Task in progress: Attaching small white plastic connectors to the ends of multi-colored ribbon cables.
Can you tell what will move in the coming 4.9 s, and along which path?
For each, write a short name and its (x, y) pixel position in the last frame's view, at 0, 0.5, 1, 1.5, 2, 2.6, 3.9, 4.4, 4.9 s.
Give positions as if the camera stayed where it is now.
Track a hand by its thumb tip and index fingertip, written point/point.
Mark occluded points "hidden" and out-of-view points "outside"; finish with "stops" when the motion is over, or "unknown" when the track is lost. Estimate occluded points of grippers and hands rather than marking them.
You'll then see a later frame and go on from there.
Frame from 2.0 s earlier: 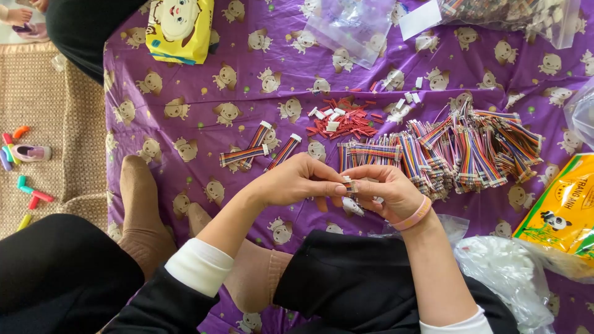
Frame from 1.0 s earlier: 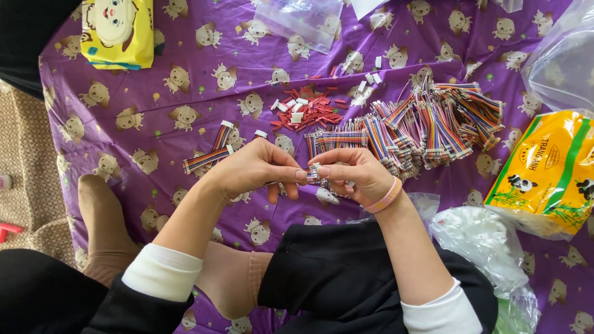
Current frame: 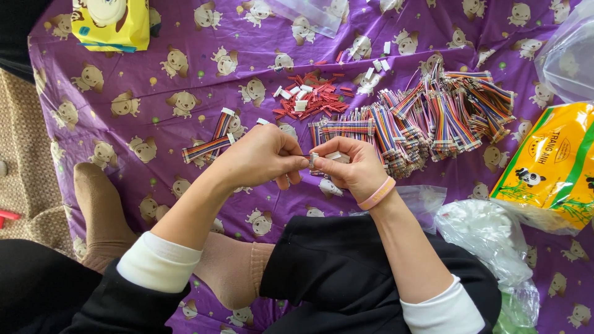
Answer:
multi-colored ribbon cable: (295, 165) (296, 164) (296, 163) (298, 158) (297, 161) (301, 148) (221, 145) stops
multi-colored ribbon cable: hidden hidden hidden hidden hidden hidden (340, 129) (339, 129) (340, 116)
small white plastic connector: (313, 161) (317, 156) (316, 157) (319, 153) (317, 159) (319, 148) (242, 130) stops
left hand: (304, 167)/(303, 172) (305, 153)/(308, 164) (301, 161)/(304, 170) (306, 156)/(307, 167) (306, 160)/(305, 174) (309, 153)/(303, 158) (332, 128)/(337, 125) (335, 146)/(343, 137) (333, 142)/(346, 130)
right hand: (318, 164)/(317, 153) (320, 159)/(319, 149) (316, 161)/(314, 150) (318, 156)/(317, 147) (314, 161)/(315, 151) (322, 151)/(321, 141) (358, 141)/(357, 147) (363, 150)/(356, 148) (360, 142)/(354, 142)

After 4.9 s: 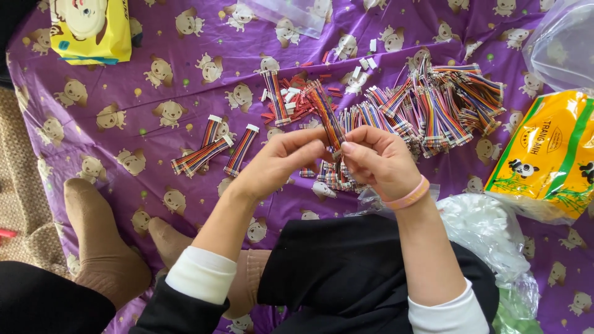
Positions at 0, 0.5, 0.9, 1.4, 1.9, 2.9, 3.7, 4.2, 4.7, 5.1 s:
multi-colored ribbon cable: (327, 119) (302, 143) (310, 171) (307, 180) (314, 164) (308, 153) (304, 146) (300, 138) (303, 126) (307, 144)
left hand: (320, 146)/(333, 132) (304, 121)/(315, 121) (325, 152)/(335, 149) (326, 157)/(338, 166) (319, 159)/(324, 162) (310, 158)/(317, 157) (307, 149)/(315, 148) (303, 139)/(307, 139) (301, 127)/(306, 130) (309, 147)/(315, 148)
right hand: (348, 144)/(342, 144) (314, 169)/(312, 171) (333, 141)/(326, 133) (331, 140)/(322, 140) (327, 138)/(320, 140) (335, 143)/(318, 120) (315, 145)/(315, 121) (309, 129)/(309, 120) (315, 123)/(309, 113) (327, 130)/(310, 111)

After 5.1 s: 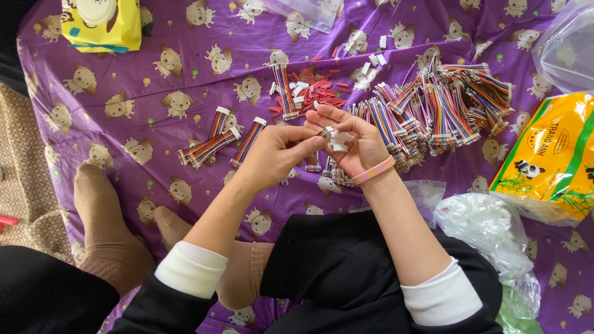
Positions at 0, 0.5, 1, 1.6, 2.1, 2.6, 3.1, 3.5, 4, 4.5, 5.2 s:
multi-colored ribbon cable: (317, 138) (307, 141) (301, 147) (288, 168) (275, 169) (278, 167) (274, 167) (283, 164) (289, 151) (293, 144) (292, 145)
handful of small white connectors: (339, 140) (337, 146) (340, 149) hidden hidden (333, 176) (343, 150) stops
small white plastic connector: hidden (320, 124) (317, 123) (307, 156) (310, 149) (309, 150) (308, 153) (309, 155) (310, 146) stops
left hand: (320, 141)/(325, 143) (316, 131)/(321, 129) (310, 133)/(316, 130) (302, 169)/(310, 173) (300, 161)/(304, 166) (301, 162)/(303, 167) (297, 162)/(298, 169) (296, 162)/(298, 171) (302, 155)/(302, 165) (300, 149)/(299, 160) (297, 148)/(294, 161)
right hand: (337, 126)/(320, 107) (330, 122)/(321, 112) (326, 126)/(318, 114) (313, 161)/(304, 150) (323, 152)/(315, 142) (322, 153)/(316, 143) (319, 158)/(315, 146) (319, 159)/(315, 147) (315, 151)/(315, 141) (315, 145)/(314, 135) (311, 150)/(312, 141)

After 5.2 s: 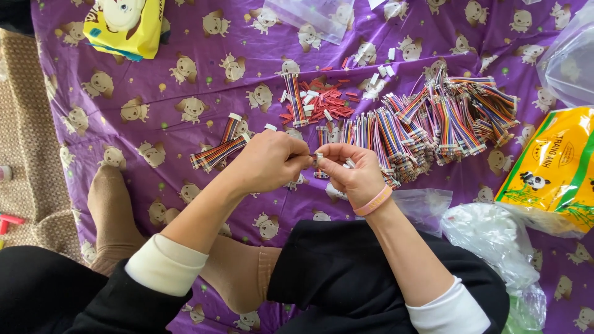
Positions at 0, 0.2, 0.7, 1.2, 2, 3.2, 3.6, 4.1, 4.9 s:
multi-colored ribbon cable: (302, 160) (302, 161) (227, 138) (206, 124) stops
multi-colored ribbon cable: (295, 99) (295, 99) (295, 99) (285, 85) (320, 127) (307, 153) (305, 158) (288, 171) (299, 196)
small white plastic connector: (319, 158) (319, 159) (244, 133) (235, 127) stops
left hand: (306, 161)/(301, 173) (306, 162)/(301, 174) (230, 148)/(227, 150) (295, 118)/(284, 107) (260, 152)/(263, 151) (314, 161)/(322, 169) (313, 159)/(319, 163) (286, 138)/(296, 134) (316, 176)/(325, 184)
right hand: (319, 162)/(319, 153) (319, 162)/(320, 153) (340, 137)/(332, 137) (320, 144)/(313, 147) (318, 154)/(315, 152) (314, 173)/(306, 172) (308, 182)/(305, 186) (296, 199)/(294, 203) (307, 163)/(308, 162)

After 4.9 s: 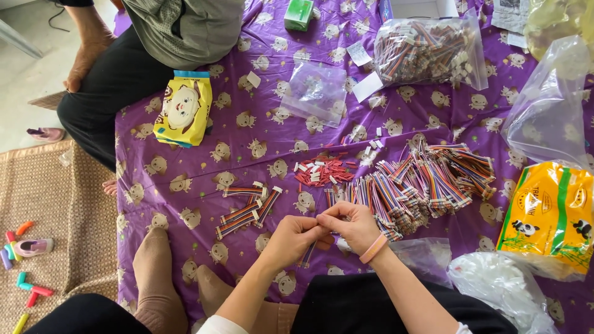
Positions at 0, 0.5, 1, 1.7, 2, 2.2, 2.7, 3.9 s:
multi-colored ribbon cable: (313, 242) (321, 229) (321, 223) (319, 226) (316, 225) (313, 229) (309, 240) (304, 229)
left hand: (326, 227)/(333, 234) (328, 224)/(333, 225) (324, 223)/(330, 223) (325, 229)/(332, 229) (323, 224)/(328, 223) (320, 223)/(325, 222) (322, 227)/(328, 228) (315, 227)/(319, 228)
right hand: (319, 219)/(320, 219) (332, 205)/(329, 209) (340, 206)/(335, 197) (335, 224)/(326, 210) (334, 222)/(329, 207) (333, 220)/(329, 209) (330, 222)/(323, 218) (340, 222)/(331, 211)

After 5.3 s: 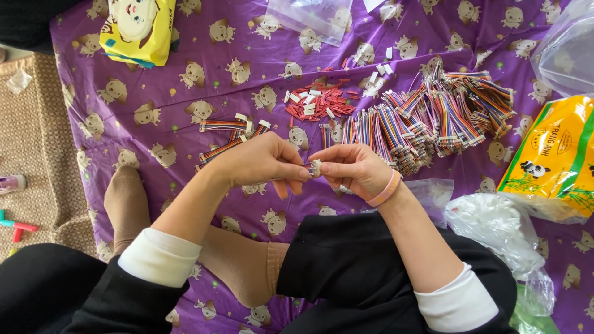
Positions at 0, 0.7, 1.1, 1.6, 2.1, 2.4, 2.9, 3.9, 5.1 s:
multi-colored ribbon cable: (295, 173) (296, 169) (297, 166) (299, 161) (300, 163) (304, 160) (301, 166) (289, 165) (296, 171)
left hand: (302, 176)/(304, 180) (302, 173)/(304, 177) (305, 171)/(305, 178) (304, 164)/(308, 174) (305, 165)/(305, 177) (317, 165)/(318, 178) (304, 167)/(306, 178) (282, 135)/(283, 133) (299, 176)/(295, 180)

